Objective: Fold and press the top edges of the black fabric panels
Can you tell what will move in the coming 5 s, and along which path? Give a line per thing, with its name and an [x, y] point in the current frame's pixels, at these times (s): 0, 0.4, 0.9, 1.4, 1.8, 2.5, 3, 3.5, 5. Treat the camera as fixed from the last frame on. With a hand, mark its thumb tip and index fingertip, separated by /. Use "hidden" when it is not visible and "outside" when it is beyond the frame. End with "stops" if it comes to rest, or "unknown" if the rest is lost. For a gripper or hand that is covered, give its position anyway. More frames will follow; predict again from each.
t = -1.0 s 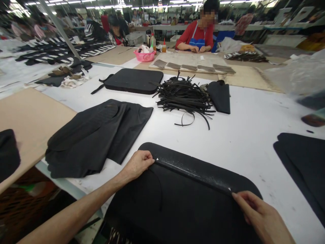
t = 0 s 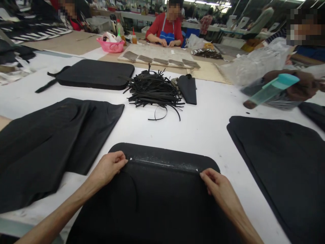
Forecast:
left hand: [128, 160]/[123, 166] [129, 160]/[123, 166] [128, 160]/[122, 166] [125, 160]/[122, 165] [124, 161]/[121, 164] [140, 182]/[158, 170] [143, 182]/[160, 169] [115, 175]/[128, 165] [129, 170]/[129, 177]
right hand: [200, 173]/[202, 181] [200, 173]/[202, 181] [201, 173]/[201, 181] [199, 173]/[203, 179] [200, 173]/[203, 180] [180, 182]/[171, 170] [174, 184]/[164, 170] [204, 190]/[193, 176] [193, 180]/[193, 185]

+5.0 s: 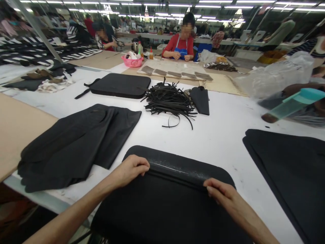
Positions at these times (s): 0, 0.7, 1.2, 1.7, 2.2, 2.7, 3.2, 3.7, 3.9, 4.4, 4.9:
thin black strip: [176, 179] [177, 166] [178, 165] [178, 165] [186, 167] [185, 167] [183, 166] [180, 167] [179, 168] [176, 166] [174, 168]
left hand: [148, 169]/[147, 175] [144, 156]/[144, 159] [145, 156]/[144, 159] [145, 156]/[145, 157] [143, 168]/[159, 160] [144, 168]/[161, 162] [144, 168]/[161, 161] [139, 167]/[153, 158] [139, 163]/[150, 155] [159, 177]/[171, 168] [156, 184]/[167, 168]
right hand: [206, 187]/[206, 193] [212, 174]/[213, 180] [211, 172]/[212, 180] [211, 173]/[213, 180] [213, 174]/[214, 181] [214, 175]/[214, 181] [213, 176]/[215, 183] [213, 175]/[215, 181] [219, 177]/[214, 175] [182, 178]/[175, 167] [196, 183]/[185, 171]

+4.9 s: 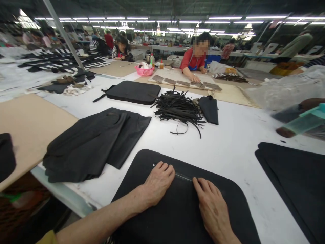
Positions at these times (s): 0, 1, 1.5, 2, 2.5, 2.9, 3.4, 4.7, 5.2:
black fabric panel with slit: [180, 206] [180, 206] [180, 206] [179, 209] [178, 214] [181, 215] [178, 212] [175, 214] [174, 214]
left hand: [164, 189]/[175, 173] [147, 165]/[156, 162] [156, 168]/[162, 168] [172, 202]/[182, 195] [186, 190]/[195, 185] [195, 188]/[197, 192] [184, 184]/[184, 188] [169, 177]/[170, 181] [168, 183]/[171, 184]
right hand: [205, 193]/[193, 179] [223, 194]/[213, 182] [212, 185]/[204, 184] [191, 169]/[193, 170] [208, 169]/[205, 170] [207, 169]/[204, 162] [207, 192]/[201, 191] [185, 183]/[181, 183] [185, 190]/[180, 184]

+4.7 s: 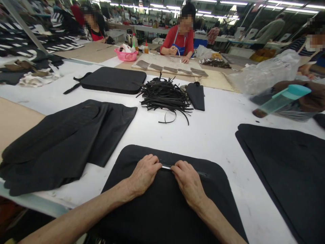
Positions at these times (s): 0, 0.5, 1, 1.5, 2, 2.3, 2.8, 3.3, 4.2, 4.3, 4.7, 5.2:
left hand: [159, 167]/[160, 171] [158, 173]/[161, 173] [151, 175]/[159, 174] [138, 171]/[149, 170] [130, 170]/[144, 166] [127, 168]/[142, 165] [128, 167]/[138, 166] [198, 201]/[206, 192] [212, 211]/[209, 193] [212, 212]/[211, 195] [204, 211]/[202, 197] [173, 200]/[180, 179]
right hand: [174, 171]/[170, 171] [175, 178]/[169, 172] [184, 181]/[177, 176] [208, 188]/[199, 180] [215, 191]/[204, 179] [219, 194]/[205, 180] [220, 193]/[207, 180] [215, 176]/[214, 178] [209, 174]/[213, 177] [209, 174]/[213, 177] [214, 173]/[212, 173] [205, 182]/[196, 173]

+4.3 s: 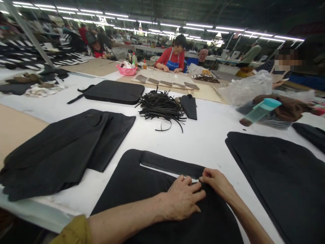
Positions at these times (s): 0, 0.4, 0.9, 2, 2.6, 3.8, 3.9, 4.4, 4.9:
black fabric panel with slit: [164, 205] [160, 201] [166, 201] [161, 198] [162, 193] stops
left hand: [204, 213]/[203, 196] [197, 212]/[195, 199] [168, 202]/[175, 182] [143, 166]/[148, 167] [142, 159]/[146, 162] [147, 156]/[148, 160] stops
right hand: [202, 178]/[206, 181] [205, 176]/[204, 176] [197, 184]/[189, 177] [170, 172]/[166, 170] [154, 164]/[152, 165] [174, 165]/[172, 166] [175, 165]/[174, 167] stops

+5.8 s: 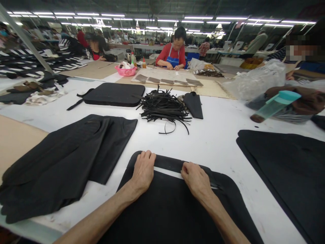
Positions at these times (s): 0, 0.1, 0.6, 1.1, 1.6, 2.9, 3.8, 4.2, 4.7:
black fabric panel with slit: [174, 207] [175, 208] [179, 210] [179, 212] [174, 214] [170, 209] [170, 209] [169, 208] [171, 206]
left hand: [150, 162]/[154, 163] [153, 164]/[157, 166] [154, 178]/[163, 168] [161, 180]/[177, 171] [141, 176]/[151, 167] [162, 181]/[171, 173] [165, 183]/[175, 173] [171, 183]/[178, 173] [180, 180]/[193, 173]
right hand: [186, 169]/[185, 174] [186, 169]/[185, 174] [187, 170]/[184, 173] [187, 170]/[185, 172] [185, 170]/[182, 173] [199, 174]/[199, 179] [200, 175]/[198, 176] stops

